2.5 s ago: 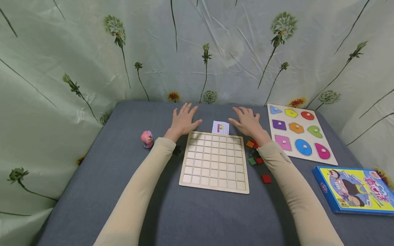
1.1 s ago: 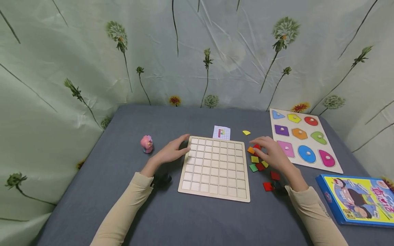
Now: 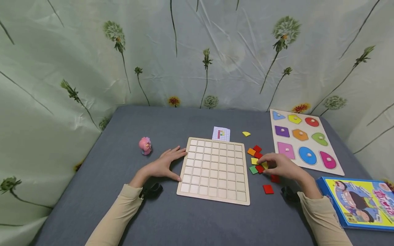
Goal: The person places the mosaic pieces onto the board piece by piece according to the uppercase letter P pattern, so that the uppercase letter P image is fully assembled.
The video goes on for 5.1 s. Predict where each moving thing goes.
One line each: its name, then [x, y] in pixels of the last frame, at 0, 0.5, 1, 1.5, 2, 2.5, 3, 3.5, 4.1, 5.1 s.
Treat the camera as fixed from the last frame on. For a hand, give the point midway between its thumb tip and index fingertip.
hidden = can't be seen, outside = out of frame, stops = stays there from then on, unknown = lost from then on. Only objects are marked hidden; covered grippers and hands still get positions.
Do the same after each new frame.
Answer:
red square tile: [260, 169] [260, 169] [259, 168] [257, 166] [251, 162] [244, 157] [235, 152] [227, 152] [219, 150] [213, 150]
right hand: [260, 169] [259, 172] [257, 171] [254, 169] [248, 165] [240, 160] [232, 155] [224, 154] [216, 153] [210, 152]

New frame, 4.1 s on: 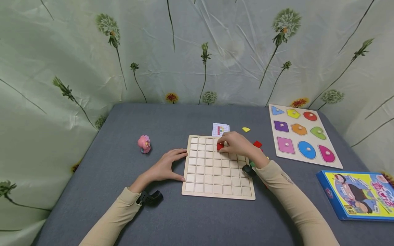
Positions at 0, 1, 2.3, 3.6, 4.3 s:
red square tile: [220, 147] [213, 147] [209, 147] stops
right hand: [217, 150] [210, 149] [213, 146] [244, 142] [256, 142]

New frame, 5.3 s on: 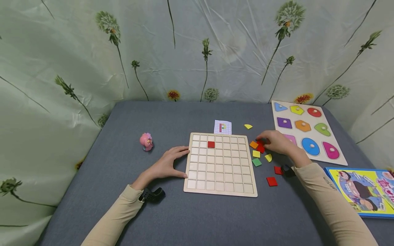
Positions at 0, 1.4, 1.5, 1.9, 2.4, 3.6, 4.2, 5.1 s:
red square tile: [260, 142] [259, 143] [258, 143] [255, 145] [248, 147] [230, 151] [220, 151] [213, 151]
right hand: [259, 143] [259, 145] [258, 145] [255, 146] [248, 149] [229, 153] [220, 153] [214, 154]

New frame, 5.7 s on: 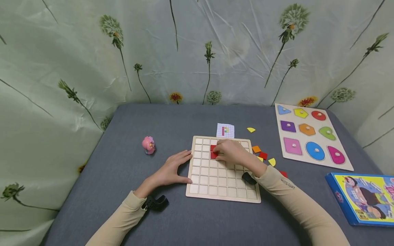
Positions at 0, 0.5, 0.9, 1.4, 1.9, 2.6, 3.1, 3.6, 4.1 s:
right hand: [213, 158] [213, 158] [219, 156] [232, 155] [244, 154] [258, 156] [264, 158] stops

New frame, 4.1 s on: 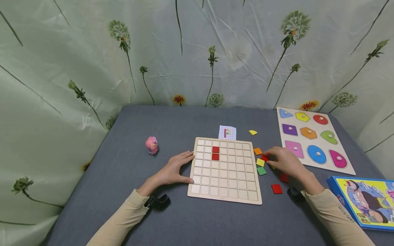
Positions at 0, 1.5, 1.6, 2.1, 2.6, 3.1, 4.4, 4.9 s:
red square tile: [265, 158] [266, 158] [266, 158] [259, 156] [252, 157] [245, 157] [229, 159] [225, 160]
right hand: [264, 160] [266, 160] [266, 160] [259, 158] [252, 159] [243, 159] [228, 160] [224, 161]

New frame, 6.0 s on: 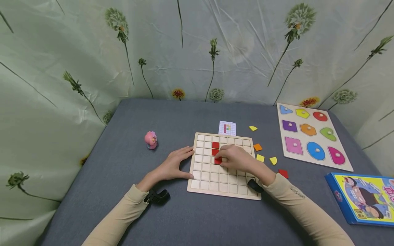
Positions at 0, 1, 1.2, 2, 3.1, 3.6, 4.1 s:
right hand: [216, 162] [214, 162] [213, 162] [217, 161] [237, 164] [253, 169] [265, 174]

